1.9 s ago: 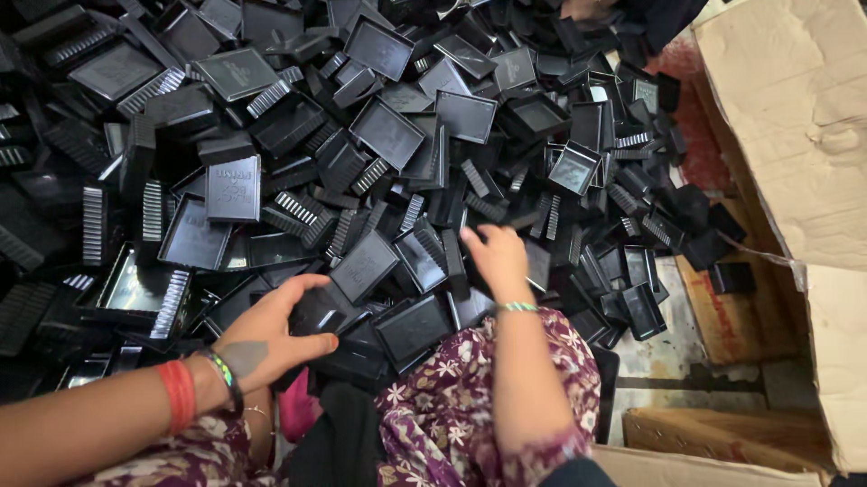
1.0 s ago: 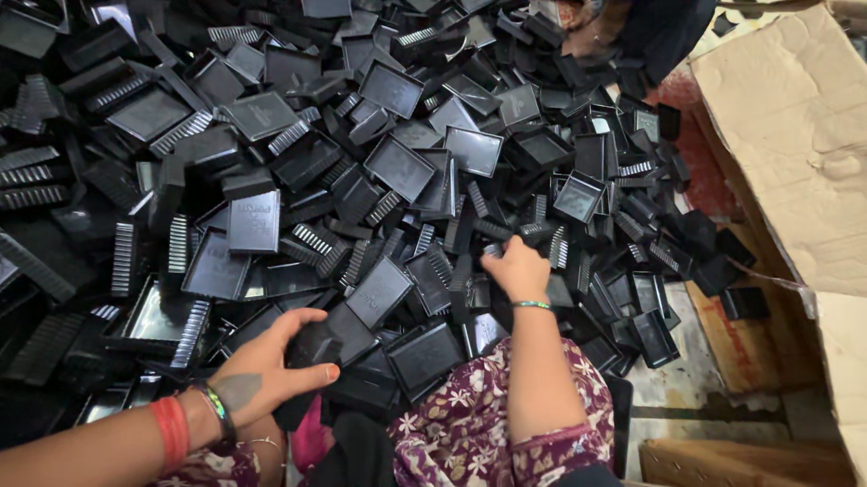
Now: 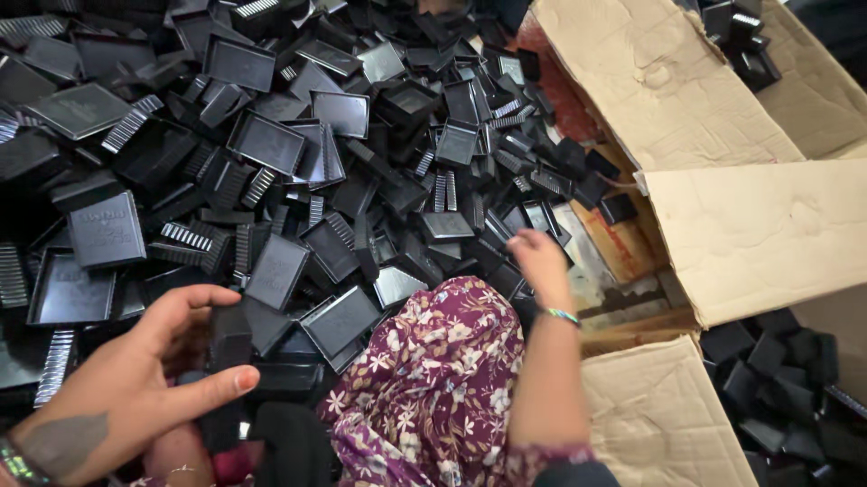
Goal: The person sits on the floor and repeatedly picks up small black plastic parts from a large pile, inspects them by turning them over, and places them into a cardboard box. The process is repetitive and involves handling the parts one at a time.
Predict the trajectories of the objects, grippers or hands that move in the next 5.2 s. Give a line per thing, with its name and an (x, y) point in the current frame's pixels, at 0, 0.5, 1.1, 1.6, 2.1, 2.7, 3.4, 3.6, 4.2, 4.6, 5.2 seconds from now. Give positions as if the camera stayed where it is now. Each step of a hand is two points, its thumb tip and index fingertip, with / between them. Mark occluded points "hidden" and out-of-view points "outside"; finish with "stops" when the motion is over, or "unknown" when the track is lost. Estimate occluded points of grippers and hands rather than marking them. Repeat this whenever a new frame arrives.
black ribbed plastic case half: (228, 354) (208, 367) (215, 372) (227, 380) (252, 377) (250, 372) (219, 396) (250, 386) (159, 373) (168, 351) (245, 325)
black plastic tray: hidden (480, 231) (514, 228) (433, 262) (433, 262) (433, 262) (433, 262) (433, 262) hidden hidden hidden
closed black plastic case: hidden hidden hidden (506, 240) (489, 242) (502, 234) (795, 393) outside hidden hidden hidden
black plastic case lid: hidden hidden hidden hidden hidden hidden hidden hidden hidden (386, 274) (292, 318)
left hand: (253, 373)/(237, 298) (225, 368)/(210, 302) (232, 380)/(221, 311) (247, 388)/(240, 324) (277, 398)/(270, 333) (265, 411)/(270, 341) (241, 397)/(243, 324) (268, 392)/(272, 318) (187, 347)/(181, 295) (175, 329)/(158, 286) (259, 353)/(243, 274)
right hand: (504, 235)/(516, 228) (460, 230)/(474, 223) (566, 210)/(545, 204) (492, 236)/(515, 221) (474, 251)/(497, 223) (487, 231)/(514, 215) outside outside (316, 245)/(338, 187) (408, 313)/(390, 264) (304, 325)/(280, 287)

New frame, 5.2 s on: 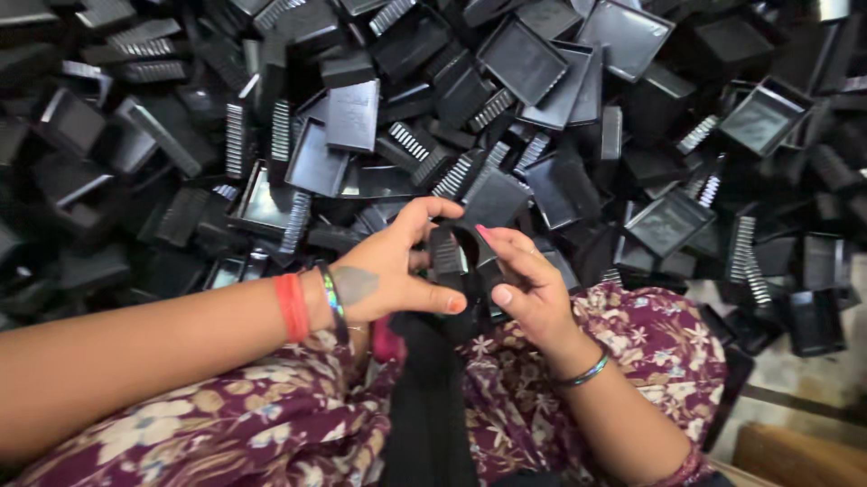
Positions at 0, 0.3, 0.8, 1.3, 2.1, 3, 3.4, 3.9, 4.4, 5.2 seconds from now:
black ribbed plastic case half: (450, 271) (447, 248) (449, 235) (452, 242) hidden hidden hidden hidden hidden hidden
black plastic case lid: (488, 275) (481, 274) (446, 248) (451, 255) hidden hidden hidden hidden hidden hidden
black embossed plastic case half: (494, 200) (494, 200) (494, 200) (494, 200) (494, 200) (505, 193) (587, 167) (612, 174) stops
black plastic tray: hidden hidden hidden hidden hidden (363, 227) (371, 238) (405, 228) (387, 153) (398, 199)
black plastic case lid: hidden hidden hidden hidden hidden hidden (486, 225) (486, 225) (486, 225) (501, 178)
left hand: (456, 308)/(461, 214) (462, 292)/(455, 182) (442, 233)/(427, 205) (432, 279)/(414, 232) (409, 232)/(387, 196) (366, 218)/(351, 196) (371, 230)/(360, 207) (405, 258)/(409, 240) (351, 173)/(391, 139) (396, 199)/(376, 131)
right hand: (499, 290)/(485, 235) (489, 289)/(479, 239) (461, 280)/(476, 221) (481, 248)/(478, 219) unknown

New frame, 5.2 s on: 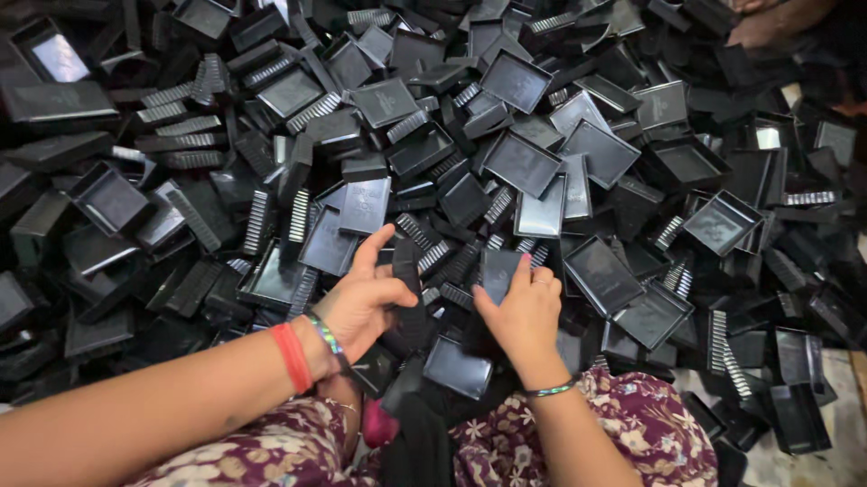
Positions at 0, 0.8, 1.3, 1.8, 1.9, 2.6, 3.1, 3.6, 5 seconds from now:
black plastic tray: (408, 291) (417, 301) (441, 292) hidden hidden hidden hidden hidden hidden
black plastic case lid: (503, 275) (440, 306) (446, 297) hidden hidden hidden hidden hidden hidden
black plastic case half: hidden hidden hidden hidden hidden (424, 350) (400, 331) (428, 335) hidden
black ribbed plastic case half: hidden hidden hidden hidden hidden (455, 304) (462, 291) (459, 330) hidden
left hand: (407, 293)/(391, 228) (436, 326)/(426, 268) (413, 295)/(414, 284) (387, 289)/(374, 275) (395, 291)/(382, 274) (435, 377)/(425, 294) (401, 316)/(382, 284) (424, 322)/(411, 271) (410, 324)/(402, 307)
right hand: (483, 292)/(526, 256) (455, 354)/(447, 300) (468, 313)/(462, 297) outside/(834, 371) (648, 360)/(638, 340) (436, 342)/(438, 331) (479, 288)/(491, 260) (467, 341)/(470, 299) (774, 380)/(732, 340)

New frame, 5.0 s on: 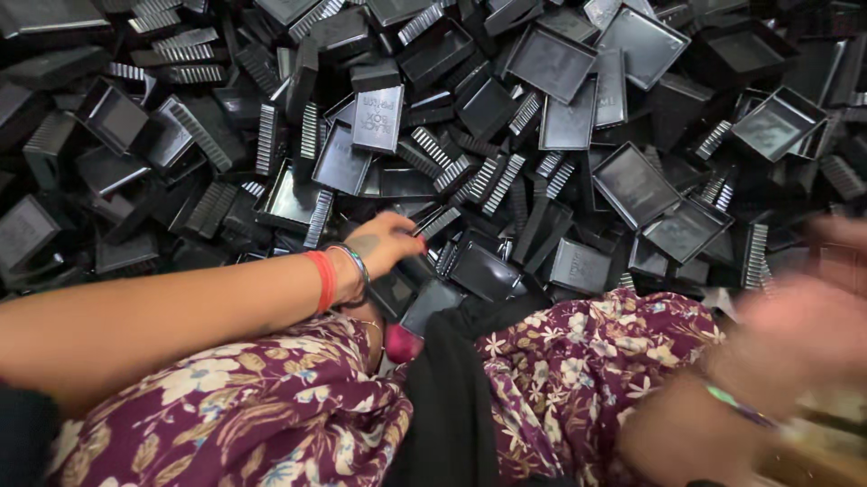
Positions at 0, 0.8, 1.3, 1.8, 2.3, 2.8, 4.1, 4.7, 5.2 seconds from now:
black plastic case lid: (485, 271) (500, 234) (546, 198) (474, 238) (449, 228) (480, 281) (452, 246) hidden hidden
black ribbed plastic case half: hidden (375, 257) (400, 231) (438, 208) (451, 214) (477, 278) (450, 240) hidden hidden
left hand: (430, 240)/(421, 226) (360, 282)/(401, 255) (423, 223)/(418, 186) (450, 240)/(450, 167) (431, 207)/(430, 214) (452, 325)/(450, 277) (451, 248)/(438, 234) (372, 231)/(355, 202) (403, 270)/(393, 222)
right hand: (838, 250)/(791, 213) (501, 221)/(512, 192) (527, 231)/(534, 171) (487, 255)/(478, 214) (468, 255)/(477, 204) (504, 217)/(478, 227) (474, 235)/(467, 224) outside (491, 289)/(493, 251)

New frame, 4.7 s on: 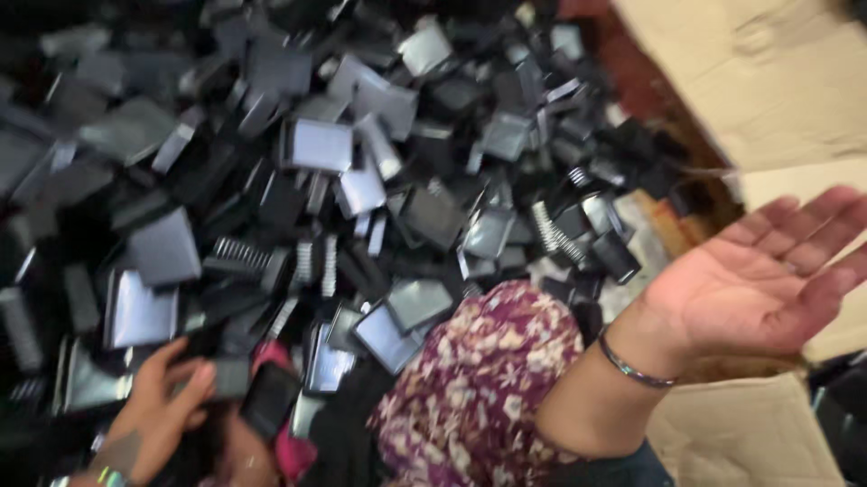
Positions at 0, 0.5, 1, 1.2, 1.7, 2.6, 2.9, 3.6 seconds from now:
black plastic case half: (268, 396) (277, 389) (272, 360) (279, 368) (267, 368) (242, 344) (268, 340) (287, 290)
black plastic tray: hidden (363, 323) (276, 329) (315, 384) hidden hidden hidden hidden
black plastic case lid: hidden hidden hidden hidden (422, 212) (280, 281) (293, 338) (318, 259)
left hand: (216, 359)/(187, 336) (266, 381)/(237, 337) (297, 398)/(253, 312) (295, 393)/(265, 334) (258, 372)/(252, 331) (239, 323)/(254, 287) (283, 350)/(249, 281) (312, 309)/(258, 231)
right hand: (806, 251)/(826, 210) (367, 350)/(354, 315) (288, 385)/(279, 354) (312, 386)/(295, 368) (408, 217)/(419, 203) (315, 292)/(320, 275) (312, 362)/(299, 333) (344, 270)/(322, 249)

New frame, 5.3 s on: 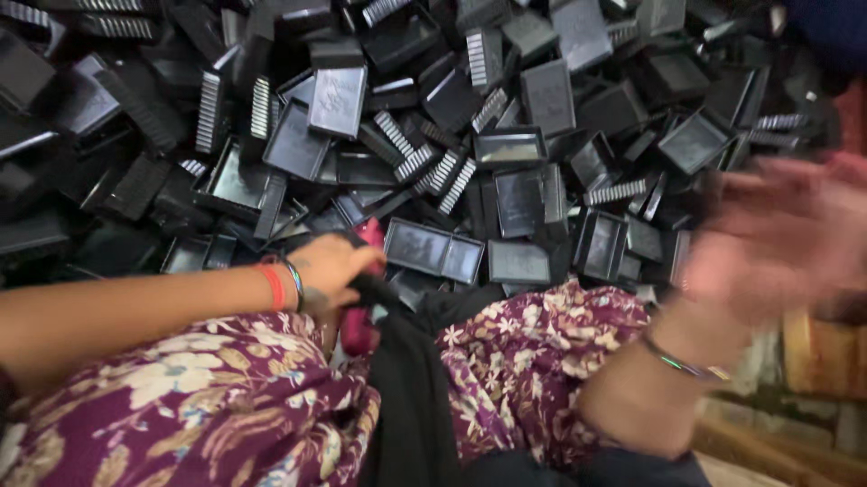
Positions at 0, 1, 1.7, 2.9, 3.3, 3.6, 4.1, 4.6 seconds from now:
black ribbed plastic case half: hidden hidden (369, 144) (394, 175) (406, 195) (419, 190) (393, 185) (780, 144)
black plastic case lid: outside outside outside (429, 183) (431, 188) (428, 192) (399, 190) (779, 144)
left hand: (351, 296)/(379, 264) (325, 354)/(346, 301) (377, 199)/(388, 149) (416, 222)/(396, 121) (419, 244)/(414, 131) (406, 209)/(398, 167) (371, 217)/(364, 185) (339, 219)/(339, 178)
right hand: (712, 163)/(719, 139) (587, 141)/(597, 125) (469, 1)/outside (449, 233)/(439, 190) (434, 241)/(429, 196) (443, 224)/(458, 173) (429, 215)/(438, 177) (779, 199)/(800, 210)

